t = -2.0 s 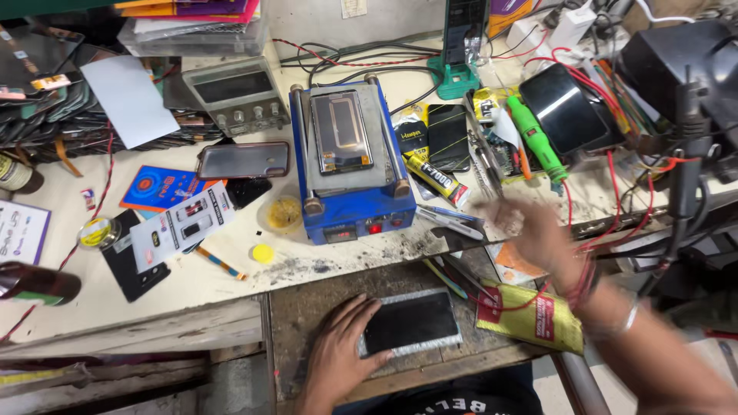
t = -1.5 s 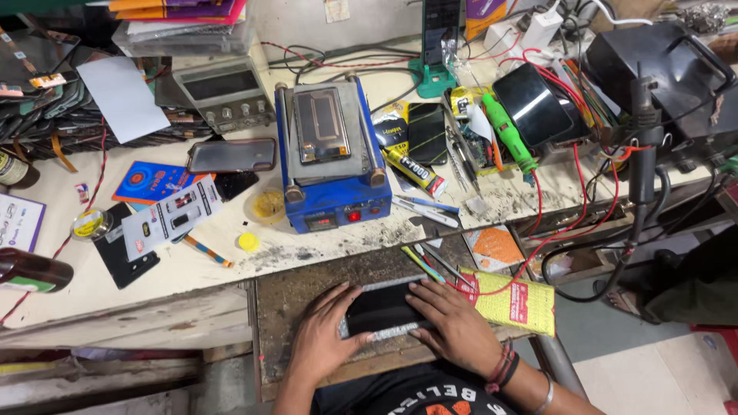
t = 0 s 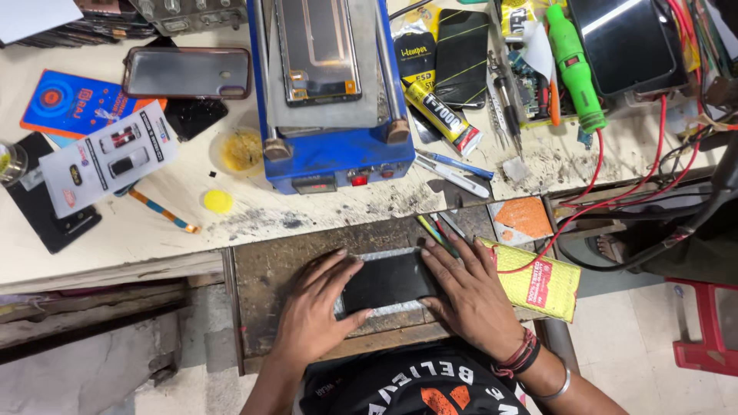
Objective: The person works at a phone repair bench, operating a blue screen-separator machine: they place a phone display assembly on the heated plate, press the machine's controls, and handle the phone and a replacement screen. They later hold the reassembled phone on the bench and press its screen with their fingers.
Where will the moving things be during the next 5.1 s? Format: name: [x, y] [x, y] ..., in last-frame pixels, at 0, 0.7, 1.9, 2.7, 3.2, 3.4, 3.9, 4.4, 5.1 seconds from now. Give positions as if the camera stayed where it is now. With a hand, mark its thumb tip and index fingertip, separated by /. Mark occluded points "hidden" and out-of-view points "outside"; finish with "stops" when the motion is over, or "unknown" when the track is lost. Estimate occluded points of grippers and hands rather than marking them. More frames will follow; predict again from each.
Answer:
black glossy phone screen: [389, 280] [386, 340] [442, 134] [520, 54] stops
phone display assembly with copper-patterned back: [317, 46] [317, 46] [317, 46] [302, 42] [298, 35] [291, 17] [324, 32] [335, 318] [297, 345]
grey perforated silicone mat: [326, 75] [326, 75] [326, 75] [326, 75] [326, 75] [326, 75] [326, 75] [326, 75] [310, 62]
left hand: [367, 316]/[357, 263] [353, 386]/[317, 301] [300, 405]/[297, 365] outside/[282, 383] outside/[278, 405] outside/[279, 404] outside outside outside/[201, 382]
right hand: [424, 301]/[425, 251] [432, 374]/[417, 320] [425, 155]/[449, 122] [172, 212]/[170, 185] [175, 227]/[78, 174] [111, 214]/[42, 181] unknown

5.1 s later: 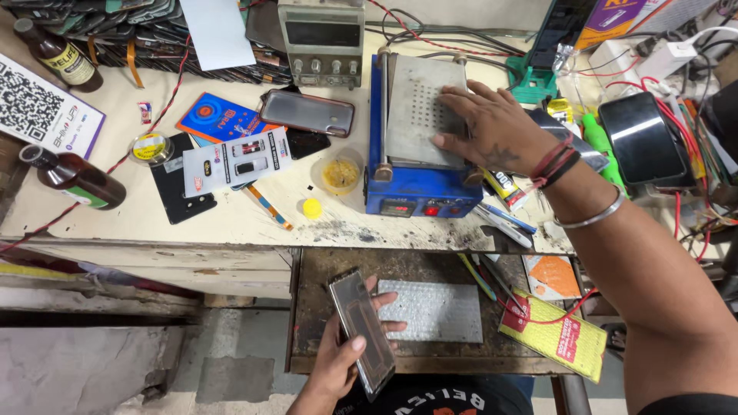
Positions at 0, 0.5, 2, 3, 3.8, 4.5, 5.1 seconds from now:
phone display assembly with copper-patterned back: [361, 332] [353, 291] [367, 236] [370, 235] stops
grey perforated silicone mat: [427, 113] [422, 96] [422, 88] [418, 87] [422, 96] stops
left hand: [362, 334]/[369, 281] [328, 284]/[363, 251] [347, 216]/[380, 209] [349, 217]/[383, 212] [367, 216]/[385, 216] [375, 220]/[388, 214] [360, 220]/[383, 208]
right hand: [434, 144]/[441, 94] [430, 108]/[432, 62] [427, 72]/[433, 31] [418, 91]/[412, 51] [416, 96]/[412, 53] [420, 95]/[413, 52] [460, 124]/[453, 83]

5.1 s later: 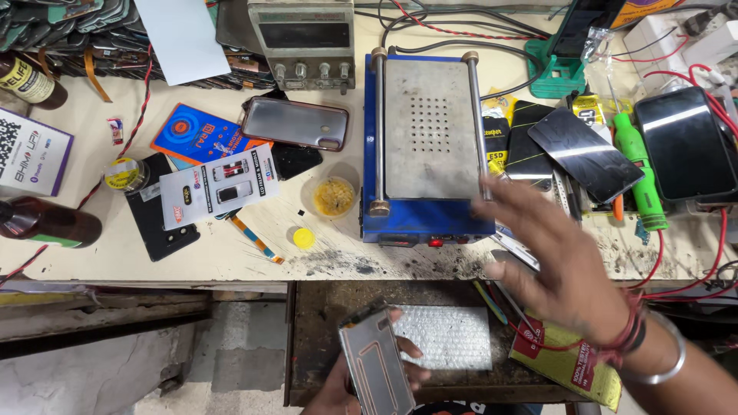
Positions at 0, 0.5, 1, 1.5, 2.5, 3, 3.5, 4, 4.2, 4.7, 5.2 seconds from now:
phone display assembly with copper-patterned back: [377, 367] [432, 388] [496, 400] [540, 363] [427, 123] [435, 140] [437, 156] [453, 159] [459, 148] [473, 167] [479, 177]
left hand: [360, 391]/[389, 315] outside/[454, 345] outside outside [374, 190]/[359, 155] [371, 193]/[373, 161] [445, 179]/[451, 144] [462, 171]/[472, 132] [445, 167]/[461, 156] [475, 193]/[488, 188] [504, 214]/[521, 202]
right hand: [490, 268]/[480, 206] outside outside outside [436, 197]/[418, 170] [448, 220]/[445, 187] [466, 177]/[462, 149] [507, 186]/[498, 151] [551, 258]/[557, 229] [544, 331]/[550, 316] [578, 352]/[580, 342]

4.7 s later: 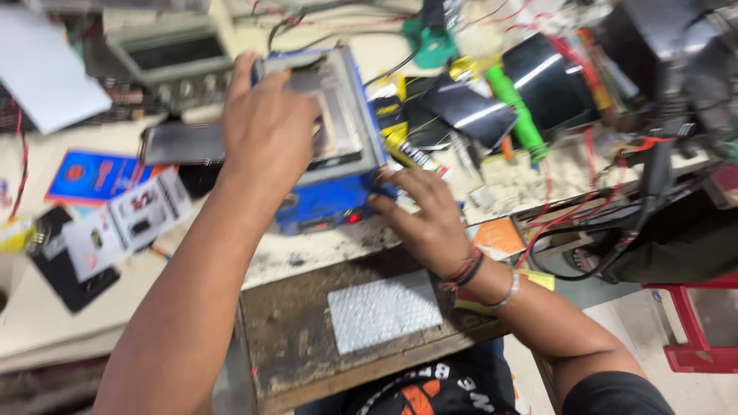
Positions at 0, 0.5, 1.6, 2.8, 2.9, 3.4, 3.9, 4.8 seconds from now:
phone display assembly with copper-patterned back: [326, 115] [327, 121] [328, 113] [347, 138] stops
left hand: [300, 121]/[312, 117] [324, 131]/[338, 120] [290, 126]/[302, 115] [319, 240]/[287, 211] [316, 238]/[287, 209] [244, 263]/[211, 237] [214, 286]/[202, 271] [70, 211]/[30, 233]
right hand: [384, 215]/[374, 197] [407, 221]/[396, 207] [344, 135]/[330, 112] [405, 223]/[411, 185] [404, 220]/[409, 186] [406, 229]/[410, 195] [447, 244]/[448, 231] [486, 264]/[484, 252]

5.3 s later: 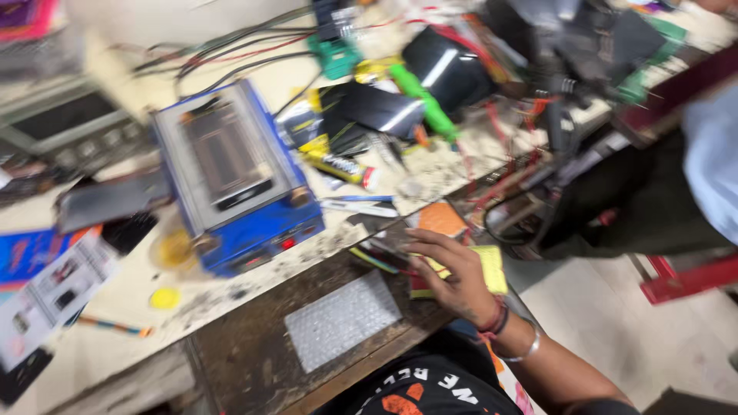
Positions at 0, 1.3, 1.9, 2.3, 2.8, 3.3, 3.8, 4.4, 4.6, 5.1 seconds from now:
left hand: [79, 270]/[49, 274] outside outside outside/[351, 410] outside outside outside outside outside outside
right hand: [415, 260]/[409, 246] [548, 331]/[521, 358] [601, 267]/[594, 293] [606, 256]/[589, 273] [650, 251]/[633, 264] [580, 286]/[558, 290] [547, 379]/[559, 376] [565, 365]/[588, 366] [562, 363]/[593, 369] [645, 280]/[619, 271]

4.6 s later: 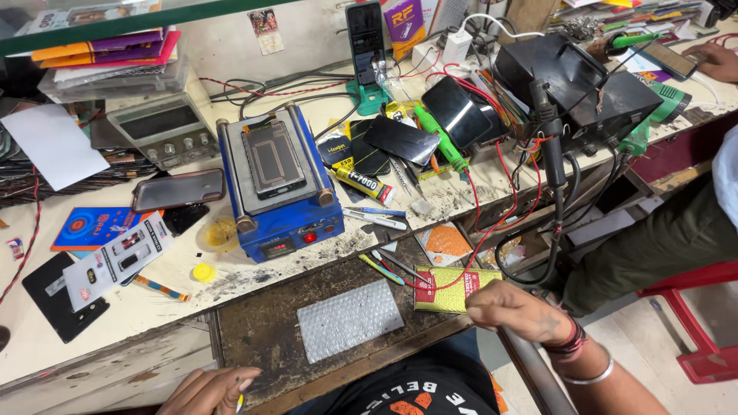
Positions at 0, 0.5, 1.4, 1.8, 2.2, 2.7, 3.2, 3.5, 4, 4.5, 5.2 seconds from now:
small wire spool with yellow label: [239, 402] [318, 398] hidden hidden [245, 394] [189, 280] [161, 202] [151, 187] [142, 155] [128, 145] [127, 134]
left hand: [238, 382]/[252, 367] [349, 382]/[354, 365] [357, 406]/[366, 387] [335, 406]/[345, 380] [266, 392]/[288, 359] [205, 291]/[227, 256] [174, 208]/[197, 181] [172, 198]/[189, 169] [164, 179]/[180, 138] [152, 174]/[165, 121] [139, 149]/[151, 113]
right hand: [471, 309]/[500, 321] [510, 225]/[492, 217] [444, 335]/[427, 326] [450, 351]/[423, 346] [438, 316]/[401, 310] [379, 204]/[346, 198] [339, 127]/[304, 115] [333, 106]/[296, 89] [330, 98]/[292, 84] [313, 102]/[281, 93] [291, 103]/[263, 99]

